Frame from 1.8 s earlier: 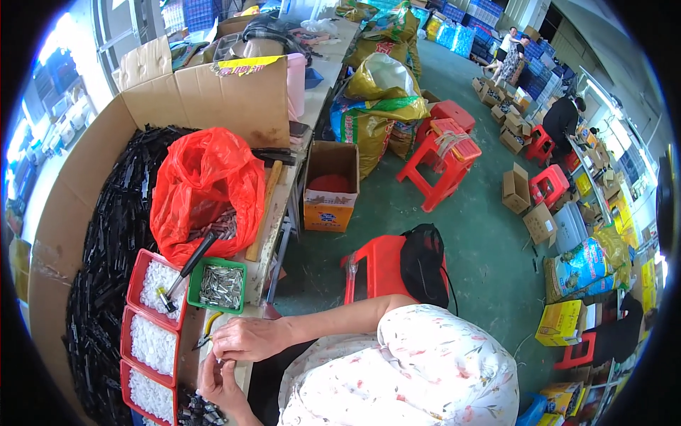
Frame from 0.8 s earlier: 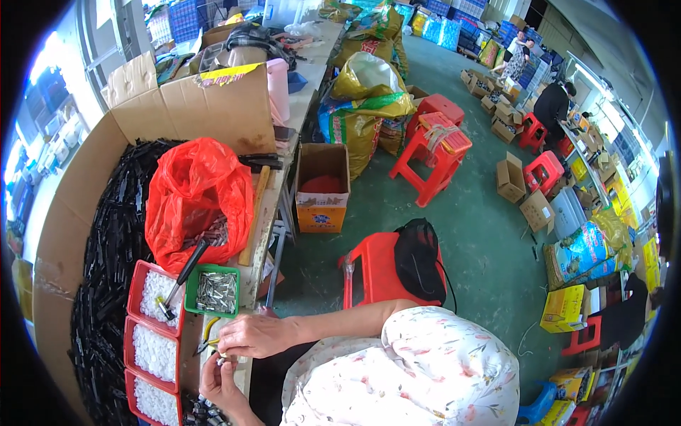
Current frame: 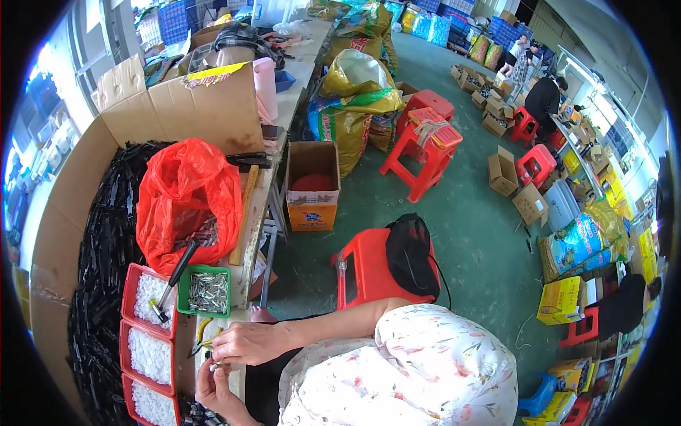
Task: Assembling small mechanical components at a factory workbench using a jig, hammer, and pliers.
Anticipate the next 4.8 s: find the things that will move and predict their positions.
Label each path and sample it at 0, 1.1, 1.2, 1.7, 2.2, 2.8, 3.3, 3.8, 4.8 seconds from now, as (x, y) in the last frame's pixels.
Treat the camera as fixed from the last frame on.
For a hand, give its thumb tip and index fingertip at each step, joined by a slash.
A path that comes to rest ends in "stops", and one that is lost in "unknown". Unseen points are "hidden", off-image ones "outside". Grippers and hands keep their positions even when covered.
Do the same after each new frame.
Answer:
small white plastic gear piece: (215, 365) (206, 401) (207, 400) (209, 394) (212, 397) (211, 387) (210, 386) (212, 388) (211, 392)
left hand: (217, 365)/(207, 355) (200, 399)/(221, 391) (202, 398)/(224, 391) (223, 388)/(209, 385) (228, 390)/(211, 386) (234, 390)/(214, 387) (237, 388)/(219, 382) (237, 389)/(219, 383) (214, 410)/(203, 411)
right hand: (229, 366)/(223, 359) (214, 384)/(202, 388) (213, 385)/(202, 388) (218, 382)/(211, 381) (222, 381)/(214, 384) (215, 373)/(209, 373) (215, 374)/(210, 375) (220, 373)/(211, 378) (222, 198)/(219, 195)

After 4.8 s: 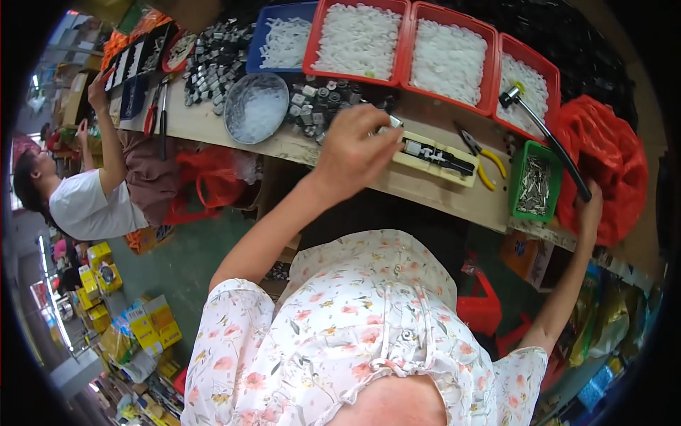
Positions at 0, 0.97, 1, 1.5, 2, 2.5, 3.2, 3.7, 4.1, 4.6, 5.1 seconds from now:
white plastic rod: hidden hidden hidden hidden (281, 25) (273, 80) (293, 87) (250, 128) (264, 144) (392, 147) (404, 151)
gray metal sleeve: hidden hidden hidden hidden (602, 196) (599, 190) (580, 185) (477, 149) (466, 145) (427, 161) (433, 161)
left hand: (394, 144)/(396, 131) (286, 32)/(285, 27) (285, 31)/(284, 26) (304, 36)/(309, 25) (279, 28)/(275, 26) (269, 85)/(265, 81) (288, 97)/(289, 92) (254, 126)/(252, 122) (264, 152)/(259, 147) (375, 156)/(376, 141) (390, 158)/(393, 142)
right hand: (585, 189)/(587, 186) (590, 196)/(592, 195) (591, 196)/(592, 195) (593, 193)/(593, 189) (605, 199)/(606, 194) (607, 191)/(608, 183) (586, 187)/(589, 174) (489, 157)/(493, 147) (479, 153)/(480, 142) (436, 173)/(442, 163) (443, 173)/(448, 162)

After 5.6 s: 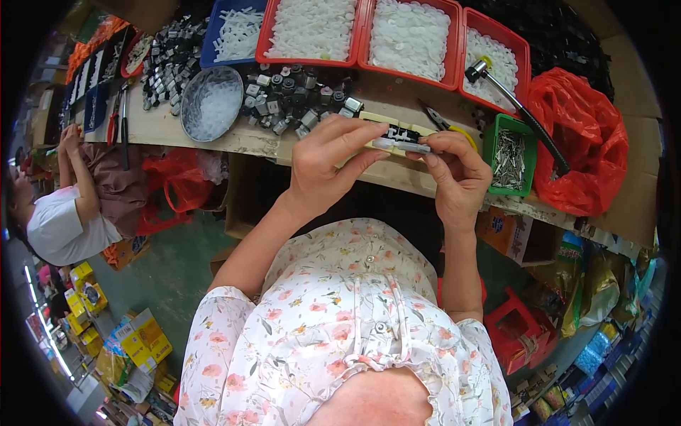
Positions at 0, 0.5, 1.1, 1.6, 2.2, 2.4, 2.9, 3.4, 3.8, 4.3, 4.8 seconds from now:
white plastic rod: (387, 142) (392, 136) (416, 144) (415, 140) (422, 137) (425, 140) (423, 138) (420, 135) (415, 133) hidden hidden
gray metal sleeve: (414, 147) (416, 143) (431, 153) (431, 149) (432, 145) (431, 146) (424, 141) (425, 142) (426, 142) (431, 143) (422, 143)
left hand: (378, 146)/(379, 123) (385, 142)/(387, 132) (399, 156)/(404, 131) (398, 148)/(402, 132) (401, 141)/(407, 128) (408, 143)/(413, 133) (409, 141)/(413, 134) (387, 131)/(398, 121) (392, 136)/(401, 124) (414, 142)/(420, 134) (405, 141)/(410, 133)
right hand: (426, 157)/(429, 140) (419, 167)/(426, 141) (432, 172)/(439, 148) (439, 166)/(444, 146) (433, 158)/(437, 139) (432, 160)/(435, 141) (434, 156)/(434, 138) (434, 155)/(430, 137) (430, 156)/(436, 133) (433, 161)/(441, 137) (428, 161)/(434, 139)

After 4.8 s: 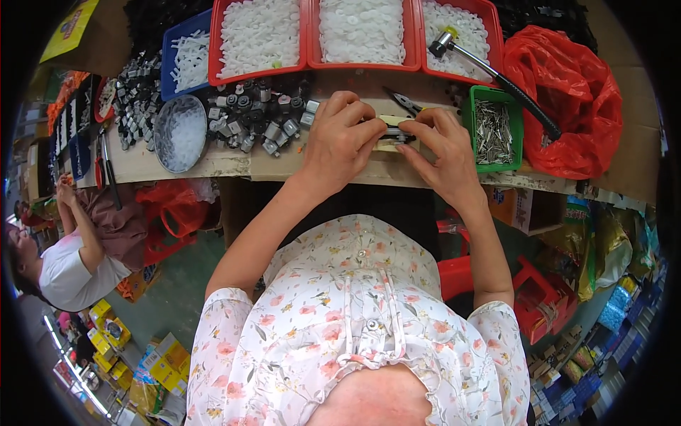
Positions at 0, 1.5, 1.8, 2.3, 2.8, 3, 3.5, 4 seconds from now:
long black plastic cover: hidden hidden (509, 3) (493, 61) (377, 140) (368, 139) (340, 135) (370, 132)
left hand: (377, 133)/(380, 125) (370, 139)/(376, 122) (357, 136)/(360, 119) (379, 114)/(391, 102) (344, 119)/(344, 108) (338, 120)/(338, 109) (317, 125)/(312, 111) (360, 144)/(362, 125)
right hand: (405, 149)/(407, 126) (503, 14)/(499, 4) (517, 9)/outside (447, 99)/(448, 64) (401, 144)/(406, 110) (392, 144)/(396, 118) (378, 140)/(382, 116) (379, 141)/(379, 117)

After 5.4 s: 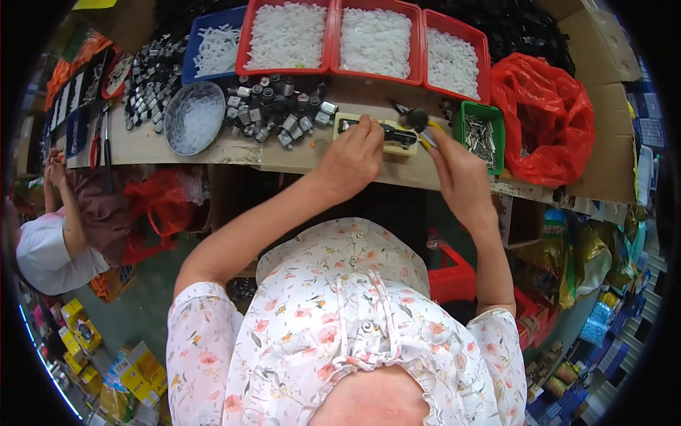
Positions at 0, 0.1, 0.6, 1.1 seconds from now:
hammer with black grip: (436, 151) (458, 136) (398, 141) (419, 149)
left hand: (370, 153)/(379, 133) (372, 162)/(383, 138) (380, 178)/(388, 153) (360, 170)/(370, 150)
right hand: (436, 152)/(434, 129) (444, 144)/(445, 116) (402, 148)/(393, 126) (418, 147)/(417, 126)

